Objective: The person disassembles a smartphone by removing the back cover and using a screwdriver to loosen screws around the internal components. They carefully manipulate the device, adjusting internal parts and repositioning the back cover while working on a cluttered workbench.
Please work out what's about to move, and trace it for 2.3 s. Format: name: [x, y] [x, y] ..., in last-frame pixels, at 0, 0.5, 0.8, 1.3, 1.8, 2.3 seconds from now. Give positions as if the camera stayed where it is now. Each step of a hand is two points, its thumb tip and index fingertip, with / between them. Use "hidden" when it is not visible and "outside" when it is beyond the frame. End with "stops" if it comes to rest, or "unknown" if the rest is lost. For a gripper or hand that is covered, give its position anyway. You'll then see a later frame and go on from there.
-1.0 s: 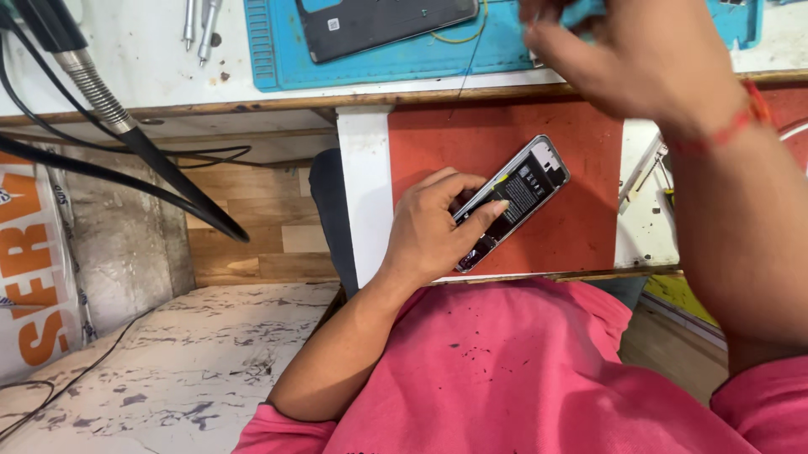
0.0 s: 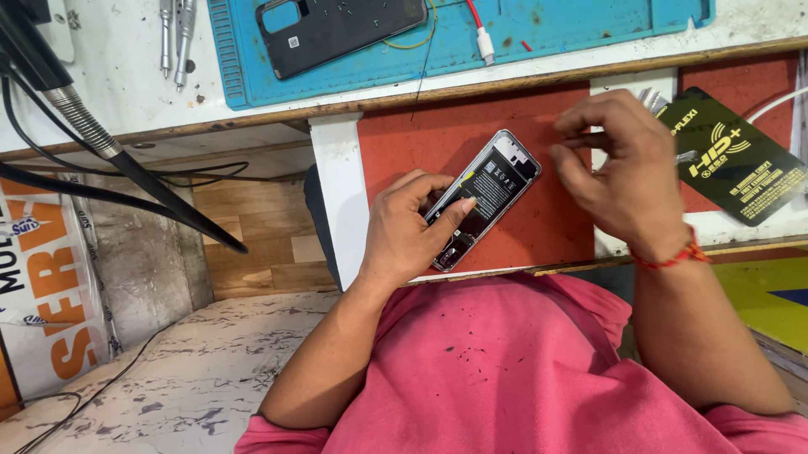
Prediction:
opened smartphone with exposed battery: [481, 201] [481, 179] [484, 178] [470, 182] [461, 183] [456, 184]
black and yellow screwdriver: [655, 196] [668, 201] [685, 179] [671, 150] [651, 202] [642, 201]
left hand: [469, 205]/[458, 187] [502, 219]/[468, 146] [509, 214]/[476, 144] [508, 175]/[511, 171] [511, 161]/[510, 161] [515, 164]/[511, 156]
right hand: [549, 147]/[563, 128] [671, 217]/[691, 211] [681, 203]/[692, 195] [682, 154]/[735, 138] [664, 210]/[708, 206] [652, 209]/[698, 203]

